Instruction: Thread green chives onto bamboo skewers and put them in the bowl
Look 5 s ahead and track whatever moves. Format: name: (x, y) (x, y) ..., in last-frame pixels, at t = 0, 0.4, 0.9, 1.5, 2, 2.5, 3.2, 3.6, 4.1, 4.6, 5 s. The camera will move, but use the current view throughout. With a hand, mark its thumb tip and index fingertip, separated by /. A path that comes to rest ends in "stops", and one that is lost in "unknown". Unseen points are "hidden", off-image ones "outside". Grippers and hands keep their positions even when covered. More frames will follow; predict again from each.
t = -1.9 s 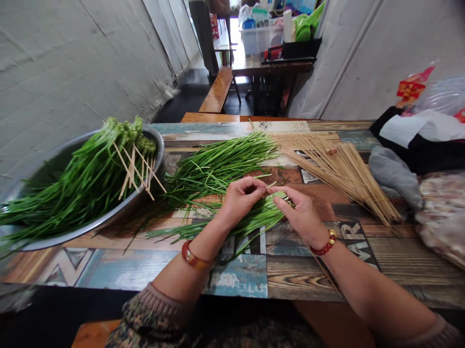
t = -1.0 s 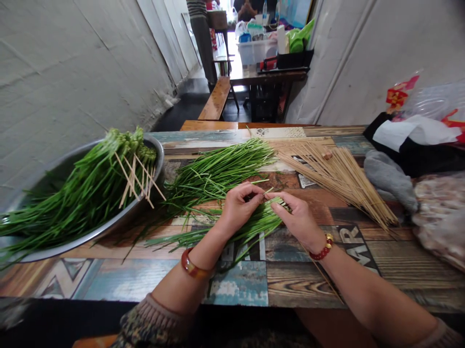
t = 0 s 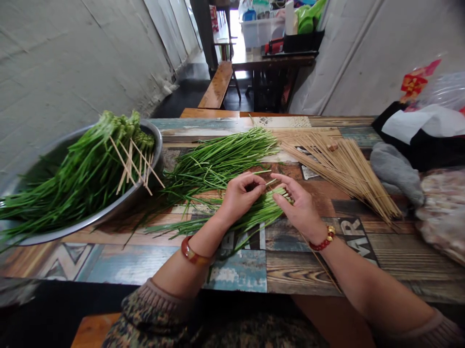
bamboo skewer with green chives: (266, 210) (267, 209) (268, 212) (260, 206) (257, 206) (256, 207) (264, 207) (263, 206) (263, 206) (263, 205) (257, 208)
left hand: (266, 185)/(266, 190) (267, 187)/(269, 190) (269, 193)/(273, 197) (251, 185)/(254, 185) (233, 163)/(233, 167) unknown
right hand: (275, 196)/(272, 176) (275, 195)/(274, 179) (275, 195)/(275, 186) (275, 194)/(275, 188) (275, 193)/(275, 188) (275, 193)/(275, 187) (275, 195)/(269, 180) (276, 194)/(268, 185) stops

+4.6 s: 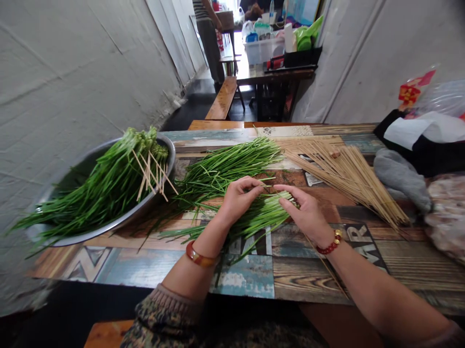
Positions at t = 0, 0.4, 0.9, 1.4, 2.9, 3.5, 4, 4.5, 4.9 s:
bamboo skewer with green chives: (269, 211) (263, 213) (259, 215) (259, 217) (263, 213) (261, 215) (276, 210) stops
single green chive stalk: hidden hidden hidden hidden (244, 188) (237, 178) (262, 189) (263, 192) (263, 192)
left hand: (264, 187)/(265, 189) (206, 154)/(212, 158) (239, 142)/(244, 139) (221, 194)/(217, 193) (257, 184)/(257, 183) (257, 169)/(257, 168) (274, 187)/(275, 186) (274, 189)/(275, 192) (275, 189)/(277, 191)

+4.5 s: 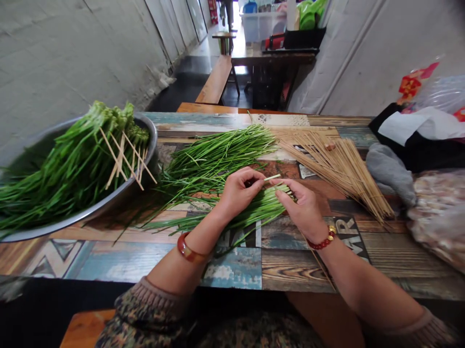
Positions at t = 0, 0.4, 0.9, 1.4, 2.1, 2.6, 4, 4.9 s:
bamboo skewer with green chives: (266, 205) (265, 206) (265, 206) (265, 206) (266, 207) (266, 206) (270, 205) (257, 188)
left hand: (266, 181)/(267, 184) (267, 182)/(269, 184) (265, 181)/(267, 186) (266, 182)/(267, 186) (265, 184)/(267, 187) (265, 185)/(266, 188) (268, 187)/(266, 190) (260, 174)/(256, 179)
right hand: (278, 192)/(271, 183) (277, 192)/(270, 184) (276, 193)/(269, 185) (276, 192)/(270, 185) (275, 192)/(269, 186) (274, 193)/(272, 180) (275, 193)/(269, 177) (289, 179)/(275, 175)

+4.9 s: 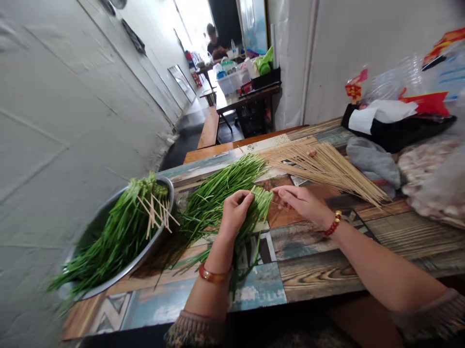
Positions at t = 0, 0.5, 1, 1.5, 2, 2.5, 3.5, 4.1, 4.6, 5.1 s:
bamboo skewer with green chives: (257, 208) (251, 211) (252, 216) (241, 218) (246, 221) (250, 210) (255, 209) (257, 209) stops
right hand: (278, 194)/(269, 193) (279, 196)/(275, 200) (278, 195)/(277, 201) (266, 198)/(265, 200) (266, 201)/(266, 207) (268, 192)/(268, 197) (273, 192)/(272, 198) (270, 192)/(270, 195) (268, 196)/(275, 202) (270, 197)/(274, 201)

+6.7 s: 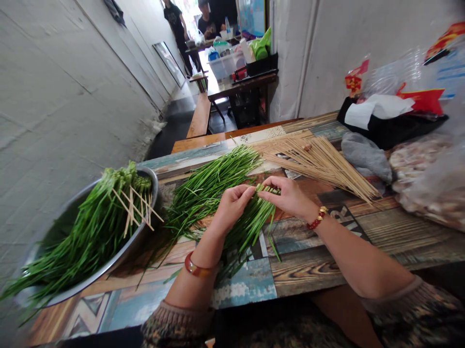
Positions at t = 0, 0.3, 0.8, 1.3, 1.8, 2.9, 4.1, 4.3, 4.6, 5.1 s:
bamboo skewer with green chives: (257, 212) (260, 214) (260, 214) (249, 204) (249, 205) (254, 223) (253, 216) stops
left hand: (257, 189)/(259, 199) (262, 192)/(262, 202) (259, 192)/(259, 203) (245, 184)/(247, 190) (250, 187)/(246, 200) (266, 213)/(266, 214) (227, 191)/(230, 190) (226, 188)/(230, 186) (231, 186)/(233, 188) (232, 177)/(229, 180)
right hand: (260, 193)/(262, 192) (261, 190)/(262, 192) (264, 188)/(262, 192) (268, 190)/(267, 195) (267, 192)/(269, 202) (259, 199)/(258, 197) (261, 190)/(263, 196) stops

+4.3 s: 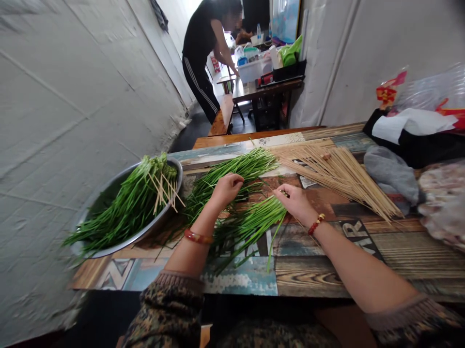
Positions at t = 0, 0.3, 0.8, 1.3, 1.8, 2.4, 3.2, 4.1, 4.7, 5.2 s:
single green chive stalk: hidden hidden hidden hidden hidden hidden hidden (253, 183) (231, 174) (250, 187)
left hand: (241, 185)/(245, 184) (246, 184)/(247, 185) (248, 174)/(246, 177) (239, 168)/(238, 169) (238, 181)/(240, 181) (240, 182)/(241, 183) (247, 179)/(247, 179) (256, 184)/(257, 185) (242, 168)/(243, 169) (260, 187)/(262, 188)
right hand: (275, 191)/(275, 197) (275, 191)/(275, 197) (275, 191)/(275, 197) (275, 192)/(275, 197) (275, 191)/(275, 197) (275, 191)/(275, 197) (275, 191)/(274, 196) (275, 191)/(275, 196) (282, 182)/(275, 197) (273, 193)/(274, 196)

